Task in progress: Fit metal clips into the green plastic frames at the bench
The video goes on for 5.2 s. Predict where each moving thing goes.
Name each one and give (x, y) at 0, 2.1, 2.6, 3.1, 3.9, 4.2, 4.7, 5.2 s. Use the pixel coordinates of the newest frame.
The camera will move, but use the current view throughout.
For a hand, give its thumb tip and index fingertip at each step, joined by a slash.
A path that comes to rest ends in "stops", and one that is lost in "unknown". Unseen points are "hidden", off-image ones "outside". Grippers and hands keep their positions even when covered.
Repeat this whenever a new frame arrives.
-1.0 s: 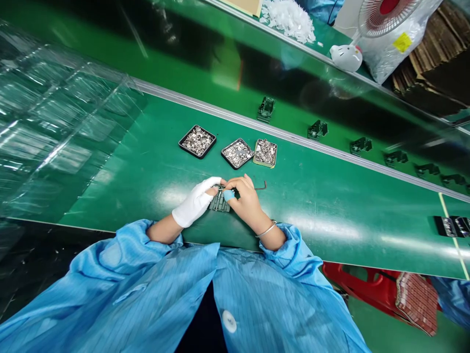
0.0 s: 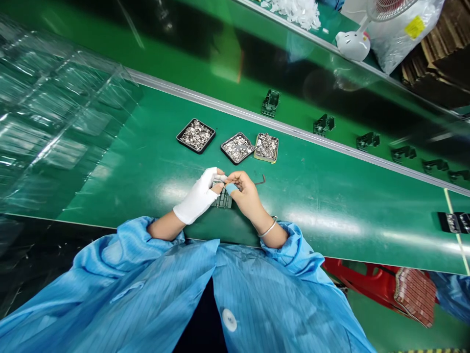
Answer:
green plastic frame: hidden outside outside (208, 169) (218, 193) stops
left hand: (223, 183)/(225, 175) outside outside (207, 172)/(203, 172) (202, 134)/(200, 138) (205, 133)/(203, 142) (224, 189)/(220, 188) (211, 198)/(209, 172)
right hand: (229, 187)/(227, 180) (246, 189)/(240, 182) (247, 184)/(241, 180) (205, 189)/(217, 153) (222, 198)/(221, 175) (235, 185)/(230, 171) (225, 186)/(227, 186) (230, 183)/(232, 185)

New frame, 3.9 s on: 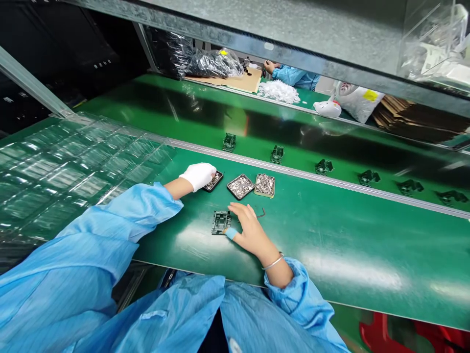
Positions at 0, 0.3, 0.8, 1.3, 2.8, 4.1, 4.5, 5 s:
left hand: (213, 177)/(211, 180) (214, 176)/(213, 183) (226, 219)/(223, 220) (216, 230)/(215, 207) (220, 220)/(224, 213) (206, 208)/(210, 201) (223, 205)/(223, 213) (222, 225)/(221, 215)
right hand: (225, 230)/(225, 208) (236, 217)/(233, 205) (227, 216)/(229, 217) (232, 214)/(234, 217) (229, 220)/(225, 222) (248, 187)/(242, 183) (224, 205)/(220, 205) (228, 219)/(229, 221)

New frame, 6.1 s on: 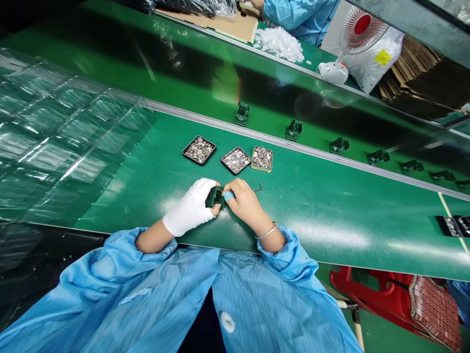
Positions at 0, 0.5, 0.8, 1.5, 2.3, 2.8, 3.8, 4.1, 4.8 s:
green plastic frame: (215, 197) (214, 209) (215, 208) (222, 199) (221, 199) (228, 191) (226, 198) stops
L-shaped hex key: (256, 190) (256, 190) (256, 190) (248, 194) (243, 198) (257, 191) stops
left hand: (219, 204)/(220, 189) (212, 196)/(213, 198) (214, 192)/(216, 190) (218, 206)/(220, 186) (218, 208)/(221, 188) (215, 210)/(212, 178) (215, 182)/(216, 174) (215, 177)/(217, 173) (238, 174)/(235, 175)
right hand: (230, 194)/(224, 195) (224, 199)/(217, 198) (227, 197)/(221, 196) (245, 198)/(235, 197) (242, 202)/(234, 201) (226, 205)/(224, 203) (260, 158)/(254, 158) (267, 156)/(260, 154) (242, 173)/(239, 169)

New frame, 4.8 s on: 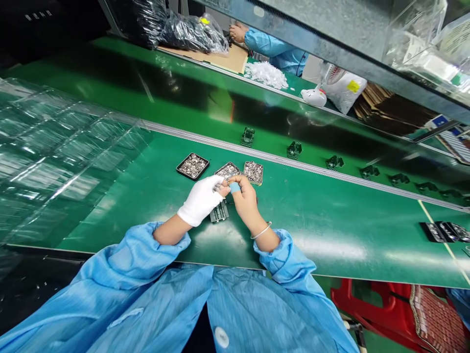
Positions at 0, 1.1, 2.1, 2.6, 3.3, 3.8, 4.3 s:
green plastic frame: (219, 211) (219, 211) (217, 213) (218, 214) (217, 216) (215, 213) (209, 132)
left hand: (229, 187)/(226, 188) (211, 197)/(214, 196) (214, 204)/(219, 201) (214, 205)/(219, 202) (218, 201)/(218, 199) (197, 201)/(199, 194) (212, 138)/(206, 129)
right hand: (233, 186)/(230, 183) (240, 185)/(237, 186) (223, 206)/(220, 206) (221, 205)/(220, 206) (222, 205)/(221, 200) (213, 229)/(213, 204) (234, 203)/(235, 186)

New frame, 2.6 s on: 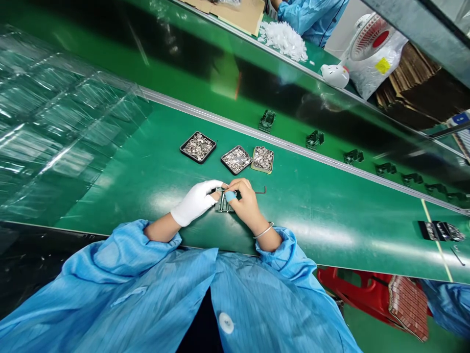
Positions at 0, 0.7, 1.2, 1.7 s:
green plastic frame: (225, 201) (224, 203) (222, 200) (217, 107)
left hand: (221, 192)/(226, 188) (225, 189)/(225, 185) (204, 187)/(205, 179) (220, 115)/(213, 104)
right hand: (229, 192)/(228, 194) (229, 192)/(229, 187) (220, 218)/(220, 191) (244, 192)/(245, 174)

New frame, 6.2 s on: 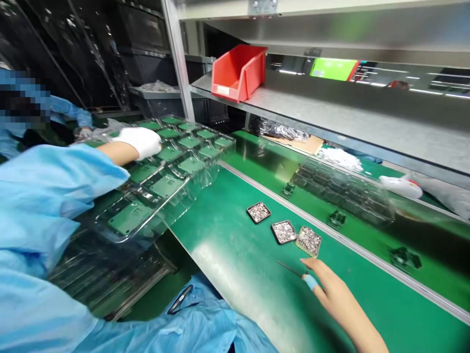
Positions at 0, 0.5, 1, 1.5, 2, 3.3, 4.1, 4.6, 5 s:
green plastic frame: hidden hidden hidden (160, 201) (163, 202) (261, 254) (261, 254) (261, 254) (257, 254)
clear tray of green frames: (158, 172) (194, 175) (191, 178) (182, 174) stops
left hand: (166, 147)/(153, 148) (204, 168)/(201, 167) (166, 205)/(156, 205) (178, 211)/(172, 216) (175, 197)/(165, 204) (256, 211)/(254, 213) (272, 229)/(260, 231) (260, 237)/(259, 226) (257, 261)/(263, 244)
right hand: (306, 275)/(299, 263) (293, 271)/(287, 262) (282, 280)/(274, 272) (276, 280)/(271, 274) (274, 282)/(270, 274) (269, 258)/(270, 242) (272, 237)/(264, 231) (282, 248)/(278, 250) (276, 257)/(273, 258)

